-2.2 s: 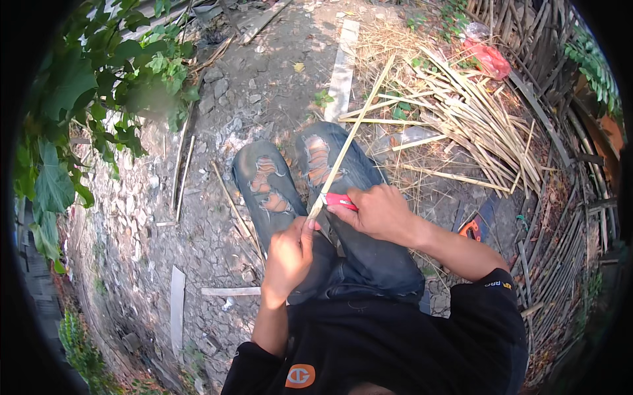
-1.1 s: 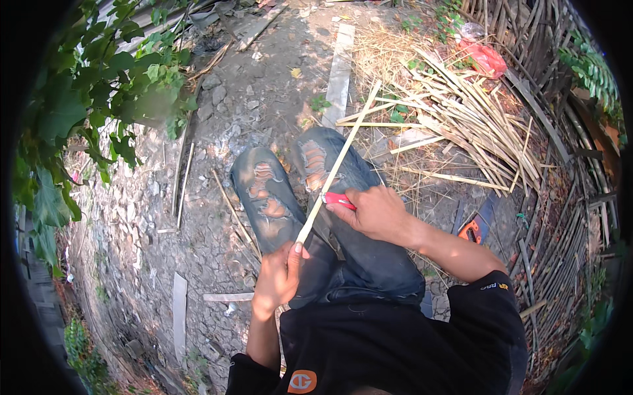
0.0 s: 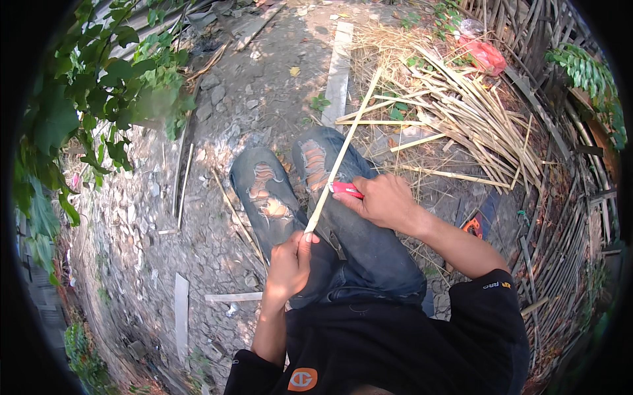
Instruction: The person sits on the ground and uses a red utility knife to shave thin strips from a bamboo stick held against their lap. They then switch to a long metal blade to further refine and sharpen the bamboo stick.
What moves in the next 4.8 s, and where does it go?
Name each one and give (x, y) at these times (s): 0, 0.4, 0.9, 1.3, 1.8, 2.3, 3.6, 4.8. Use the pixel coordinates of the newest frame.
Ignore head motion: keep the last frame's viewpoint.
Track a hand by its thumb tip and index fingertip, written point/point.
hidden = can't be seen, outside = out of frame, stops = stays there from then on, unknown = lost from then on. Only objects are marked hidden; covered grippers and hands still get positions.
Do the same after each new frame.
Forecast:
thin bamboo strip: (325, 192) (326, 221) (347, 198) (350, 198) (328, 227) (322, 226) (347, 200) (351, 203)
red utility knife: (347, 190) (444, 109) (383, 167) (363, 206) (444, 138) (429, 154) (368, 192) (377, 193)
left hand: (309, 236)/(313, 241) (296, 261)/(298, 263) (328, 230)/(327, 219) (333, 229)/(330, 223) (301, 256)/(300, 253) (299, 253)/(300, 251) (330, 230)/(328, 236) (339, 222)/(333, 223)
right hand: (338, 198)/(363, 195) (435, 100)/(440, 122) (373, 169)/(389, 176) (355, 212)/(377, 215) (438, 132)/(444, 151) (433, 150)/(428, 163) (360, 190)/(370, 199) (356, 198)/(365, 206)

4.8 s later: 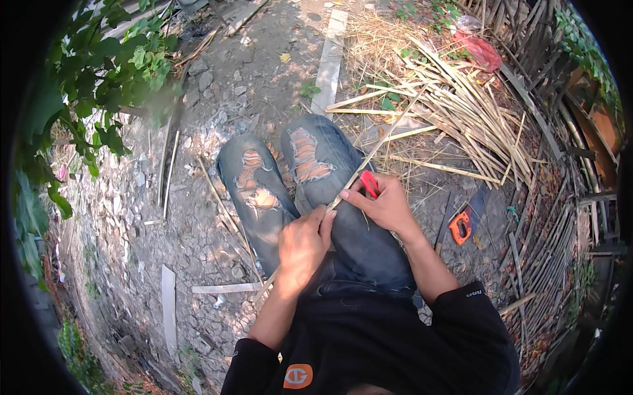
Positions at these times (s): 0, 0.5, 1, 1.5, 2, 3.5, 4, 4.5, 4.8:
thin bamboo strip: (342, 194) (334, 190) (338, 184) (336, 183) (339, 182) (336, 187) (337, 186) (334, 181) (333, 187)
red utility knife: (370, 185) (410, 172) (365, 171) (367, 177) (368, 183) hidden (365, 191) (373, 205) (386, 147)
left hand: (330, 213)/(323, 214) (322, 210)/(320, 216) (325, 205)/(322, 218) (326, 198)/(322, 215) (327, 204)/(320, 216) (327, 207)/(318, 220) (329, 208)/(320, 221) (323, 205)/(317, 215) (320, 210)/(312, 226)
right hand: (348, 189)/(357, 198) (381, 177)/(383, 182) (357, 167)/(368, 179) (345, 179)/(351, 190) (350, 182)/(350, 170) (345, 186)/(353, 194) (358, 176)/(363, 198) (351, 218)/(354, 214) (385, 146)/(387, 153)

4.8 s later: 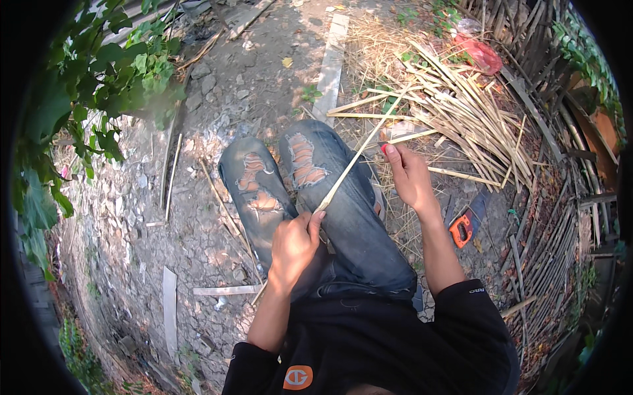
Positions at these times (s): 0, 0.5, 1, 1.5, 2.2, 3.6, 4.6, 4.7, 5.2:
red utility knife: (386, 150) hidden hidden hidden hidden hidden hidden hidden (418, 160)
left hand: (320, 213)/(312, 228) (324, 215)/(315, 218) (321, 219)/(313, 215) (321, 219)/(312, 222) (320, 217)/(314, 221) (328, 210)/(318, 221) (331, 204)/(321, 217) (332, 203)/(322, 217) (322, 199)/(313, 220)
right hand: (384, 150)/(387, 156) (397, 129)/(402, 145) (393, 130)/(396, 146) (401, 111)/(401, 123) (397, 100)/(400, 115) (356, 171)/(364, 187) (341, 179)/(357, 202) (344, 181)/(365, 204) (429, 130)/(422, 145)

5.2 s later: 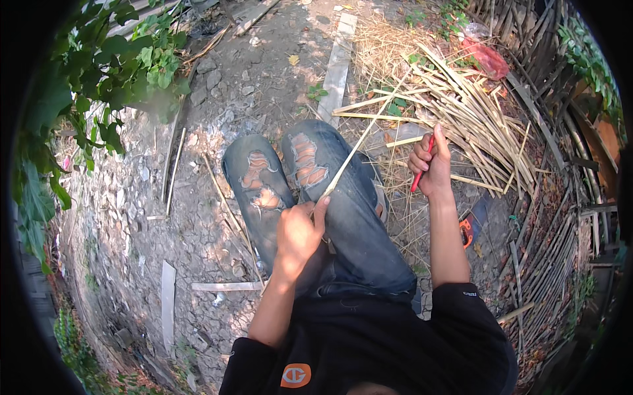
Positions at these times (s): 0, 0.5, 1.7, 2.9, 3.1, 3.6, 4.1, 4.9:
thin bamboo strip: (336, 178) (346, 181) (341, 187) (353, 183) stops
red utility knife: (423, 163) (378, 168) (361, 182) (382, 173) (382, 166) (373, 174) (376, 175) (381, 177)
left hand: (326, 199)/(316, 219) (333, 206)/(324, 219) (334, 204)/(324, 220) (337, 209)/(328, 218) (324, 218)/(322, 212) (320, 223)/(322, 207) (319, 221)/(322, 205) (320, 217)/(324, 206)
right hand: (435, 133)/(428, 149) (347, 181)/(355, 168) (352, 181)/(361, 190) (355, 179)/(362, 178) (365, 165)/(371, 170) (367, 170)/(371, 182) (357, 182)/(358, 199) (357, 184)/(362, 192)

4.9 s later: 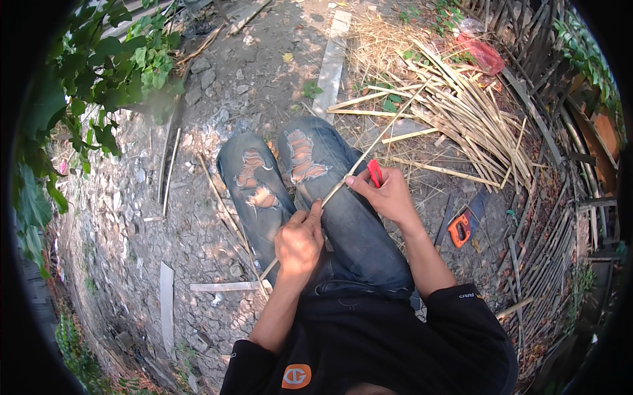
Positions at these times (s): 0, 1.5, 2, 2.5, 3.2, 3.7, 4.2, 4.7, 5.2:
thin bamboo strip: (344, 180) (344, 182) (343, 180) (344, 180) (347, 180) (347, 180) (359, 145) (323, 114) (333, 189)
red utility knife: (376, 174) hidden hidden hidden (375, 172) (385, 175) (364, 181) (392, 165) (395, 146)
left hand: (315, 215)/(319, 204) (321, 219)/(319, 206) (321, 216)/(320, 204) (322, 216)/(320, 204) (321, 218)/(319, 205) (319, 220)/(317, 208) (337, 199)/(325, 181) (264, 201)/(244, 185) (310, 214)/(305, 212)
right hand: (352, 181)/(357, 188) (387, 140)/(386, 154) (363, 160)/(366, 169) (365, 159)/(368, 173) (350, 179)/(354, 182) (358, 183)/(361, 183) (328, 186)/(325, 175) (372, 185)/(399, 182) (380, 159)/(390, 140)

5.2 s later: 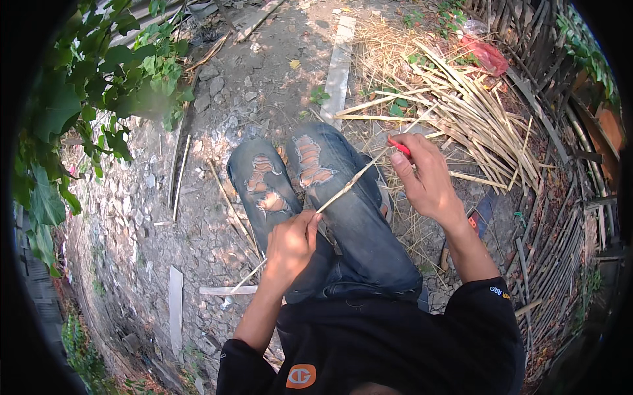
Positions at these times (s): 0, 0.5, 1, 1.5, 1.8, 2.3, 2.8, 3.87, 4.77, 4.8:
thin bamboo strip: (341, 193) (344, 202) (340, 205) (343, 207) (350, 200) (342, 206) (342, 205) (339, 208) stops
red utility knife: (401, 149) (364, 207) (358, 206) (359, 208) (367, 196) (360, 207) (358, 209) (360, 205) (370, 202) (370, 200)
left hand: (319, 217)/(314, 216) (334, 217)/(329, 224) (329, 224)/(324, 228) (326, 226)/(325, 229) (337, 217)/(335, 223) (328, 224)/(326, 231) (327, 222)/(324, 225) (322, 232)/(322, 237) (320, 231)/(316, 229) (320, 231)/(316, 229)
right hand: (386, 162)/(396, 144) (357, 211)/(372, 209) (350, 208)/(367, 210) (352, 210)/(364, 214) (362, 202)/(363, 209) (352, 208)/(367, 212) (352, 209)/(364, 211) (352, 207)/(366, 212) (359, 202)/(357, 192) (358, 200)/(357, 191)

